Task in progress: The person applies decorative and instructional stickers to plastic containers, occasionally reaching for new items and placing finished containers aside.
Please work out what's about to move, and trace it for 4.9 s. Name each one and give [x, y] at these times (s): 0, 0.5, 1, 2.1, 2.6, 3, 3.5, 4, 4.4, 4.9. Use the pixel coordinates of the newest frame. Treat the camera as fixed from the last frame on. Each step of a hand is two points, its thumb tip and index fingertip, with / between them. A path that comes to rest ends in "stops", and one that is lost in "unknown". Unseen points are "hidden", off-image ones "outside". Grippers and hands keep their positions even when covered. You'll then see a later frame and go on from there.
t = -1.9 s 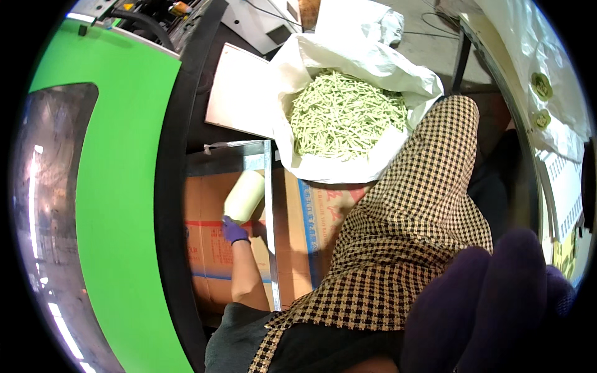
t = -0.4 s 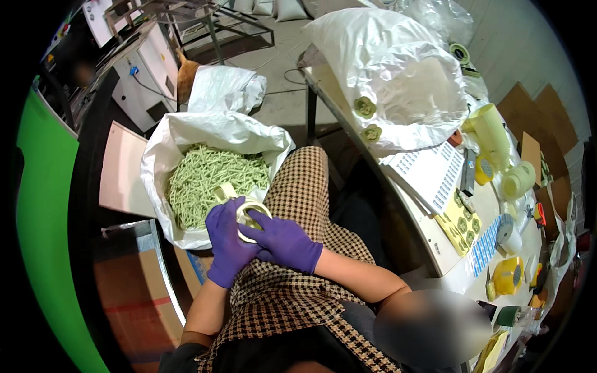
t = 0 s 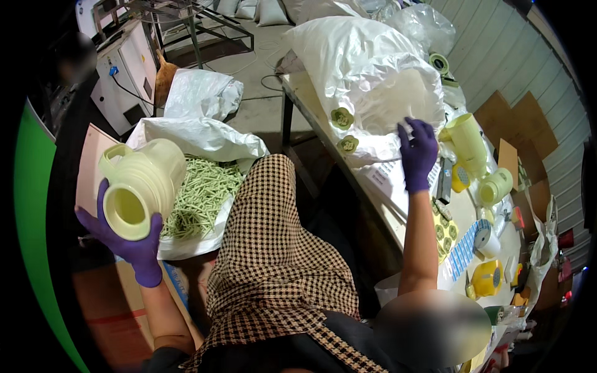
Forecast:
pale green plastic jug: [145, 185] [206, 233] [209, 230] [231, 248] [250, 245] [250, 246] [249, 245] [322, 228] [394, 199] [397, 175]
green flower sticker: [348, 145] [348, 145] [348, 145] [343, 142] [288, 257] [268, 259] [258, 258] [338, 238] hidden hidden
small utility knife: [441, 208] [441, 208] [441, 208] [441, 208] [441, 208] [441, 208] [441, 208] [438, 203] [446, 204] [408, 168]
left hand: [159, 207]/[86, 198] [230, 255]/[170, 211] [243, 254]/[218, 210] [191, 207]/[202, 153] [209, 183]/[241, 153] [211, 184]/[241, 155] [182, 192]/[226, 179] [262, 210]/[260, 193] [372, 215]/[350, 187] [394, 181]/[374, 165]
right hand: [396, 130]/[405, 121] [412, 117]/[415, 116] [238, 252]/[229, 249] [349, 142]/[356, 130] [296, 244]/[294, 243] [273, 248]/[276, 250] [312, 236]/[326, 211] [439, 214]/[443, 207] [443, 201]/[446, 194] [406, 169]/[406, 165]

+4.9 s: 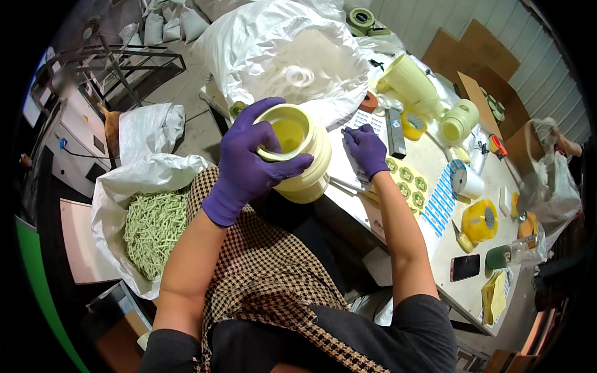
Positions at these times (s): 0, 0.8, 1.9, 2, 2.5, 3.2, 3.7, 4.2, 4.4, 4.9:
pale green plastic jug: [296, 154] [236, 252] [234, 258] [239, 260] [307, 234] [358, 128] [379, 79] stops
pale green plastic jug: [145, 341] [145, 341] [145, 341] [145, 341] [145, 341] [145, 341] [139, 351] [109, 339] [111, 336] [79, 324]
small utility knife: [349, 134] [303, 213] hidden hidden [369, 151] stops
small black-lettered logo sticker: hidden [297, 207] [255, 244] [272, 242] [340, 231] hidden hidden hidden hidden hidden
left hand: [303, 160]/[272, 152] [226, 184]/[226, 191] [248, 224]/[235, 182] [261, 242]/[240, 176] [252, 216]/[250, 165] [174, 335]/[177, 332] [172, 363]/[174, 360] [139, 331]/[134, 339] [138, 332]/[132, 336] [136, 316]/[111, 310]
right hand: [346, 136]/[346, 132] [311, 226]/[295, 205] [356, 194]/[350, 166] [370, 170]/[371, 142] [355, 190]/[350, 179] [411, 86]/[410, 78] [370, 119]/[366, 104] [264, 210]/[251, 199] [265, 224]/[252, 217] [222, 268]/[203, 258]

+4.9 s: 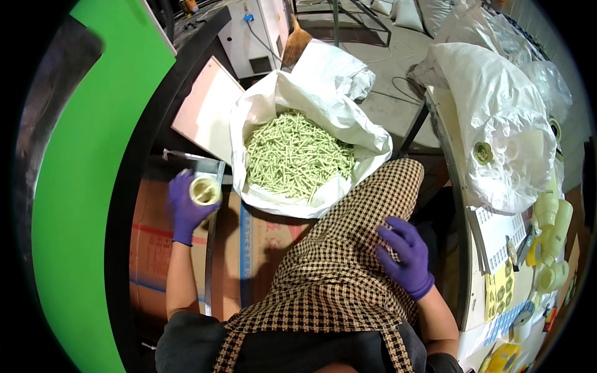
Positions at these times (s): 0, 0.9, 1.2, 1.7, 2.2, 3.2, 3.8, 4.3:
pale green plastic jug: [205, 193] [338, 175] [344, 160] [364, 210] [355, 207] [404, 207] [373, 234] [353, 233]
green flower sticker: [482, 153] [482, 153] [482, 153] [482, 153] [482, 153] [482, 153] [430, 204] [364, 253]
translucent white plastic ring: hidden hidden hidden [447, 202] [382, 222] hidden hidden hidden
left hand: [216, 203]/[196, 178] [306, 166]/[271, 121] [306, 184]/[252, 130] [327, 230]/[299, 169] [342, 236]/[332, 184] [353, 251]/[361, 204] [321, 162]/[360, 149] [324, 156]/[361, 149]
right hand: [379, 248]/[379, 230] [396, 221]/[397, 197] [500, 187]/[498, 178] [460, 205]/[465, 187] [378, 236]/[382, 227] [348, 257]/[342, 235] [483, 163]/[484, 159] [375, 248]/[374, 246]

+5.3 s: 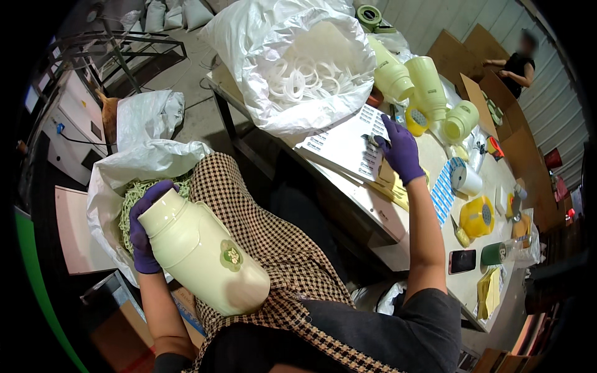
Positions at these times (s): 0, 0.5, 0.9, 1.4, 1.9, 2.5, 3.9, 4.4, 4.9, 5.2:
pale green plastic jug: [205, 254] [317, 146] [338, 148] [338, 146] [264, 221] [258, 233] [177, 282] [201, 256] [312, 210] [342, 205]
green flower sticker: [231, 256] hidden hidden hidden hidden hidden hidden [193, 260] hidden hidden
small utility knife: [373, 142] [388, 165] [368, 179] [368, 175] [333, 194] [267, 228] [393, 145] stops
left hand: [134, 229]/[168, 186] [330, 159]/[289, 132] [378, 128]/[342, 108] [378, 131]/[342, 109] [255, 124]/[261, 139] [211, 147]/[239, 171] [86, 253]/[98, 263] [115, 226]/[145, 189] [252, 273]/[264, 265] [308, 266]/[325, 268]
right hand: [376, 140]/[378, 122] [384, 167]/[386, 156] [370, 180]/[371, 176] [365, 177]/[367, 168] [354, 211]/[350, 190] [269, 240]/[247, 224] [278, 286]/[260, 256] [364, 234]/[365, 220] [414, 234]/[422, 223] [418, 227]/[425, 223]

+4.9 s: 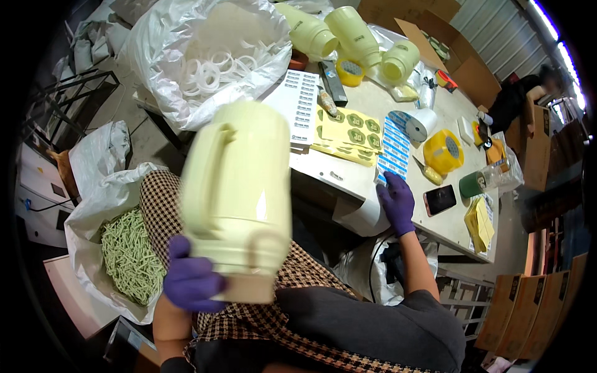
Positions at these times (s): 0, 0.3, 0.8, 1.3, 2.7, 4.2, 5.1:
pale green plastic jug: [238, 198] [293, 180] [289, 179] [276, 182] [183, 40] stops
pale green plastic jug: hidden hidden hidden hidden hidden [143, 350] [90, 323]
blue and white barcode sticker: [382, 178] [382, 172] [360, 172] [304, 140] hidden hidden hidden
left hand: [212, 278]/[217, 267] [275, 252]/[292, 249] [278, 246]/[299, 250] [277, 242]/[301, 250] [164, 283]/[159, 278] [157, 361]/[152, 367] [94, 349]/[91, 345]
right hand: [380, 186]/[386, 173] [382, 178]/[389, 171] [364, 173]/[368, 170] [314, 132]/[310, 136] [231, 137]/[222, 120] [219, 199]/[214, 198] [178, 234]/[161, 204]

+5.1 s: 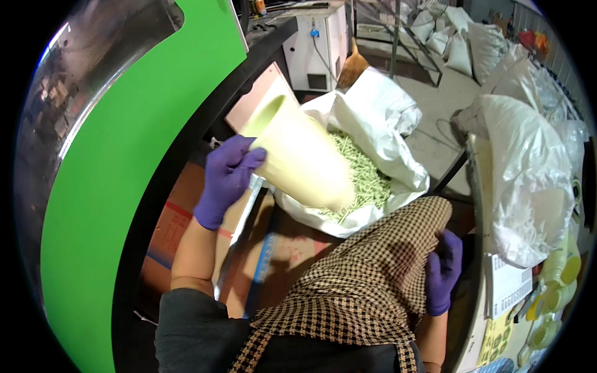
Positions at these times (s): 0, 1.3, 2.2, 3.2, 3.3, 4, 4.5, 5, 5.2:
pale green plastic jug: [300, 157] [434, 268] [420, 262] [382, 237] [384, 234] [357, 146] [364, 221] [377, 222] [383, 225]
translucent white plastic ring: hidden hidden hidden hidden hidden hidden [528, 225] [425, 255] [425, 247]
pale green plastic sprue: hidden hidden [482, 301] [382, 243] [392, 253] hidden hidden hidden hidden
left hand: [266, 156]/[266, 151] [402, 245]/[408, 241] [364, 260]/[370, 194] [387, 259]/[386, 216] [392, 267]/[395, 225] [355, 166]/[317, 110] [363, 246]/[350, 185] [376, 248]/[372, 184] [380, 249]/[380, 187]
right hand: [429, 256]/[446, 231] [460, 319]/[480, 296] [444, 299]/[492, 262] [372, 273]/[384, 251] [370, 273]/[378, 251] [522, 237]/[531, 234] [516, 229]/[519, 221] [420, 266]/[421, 260] [417, 259]/[424, 253]

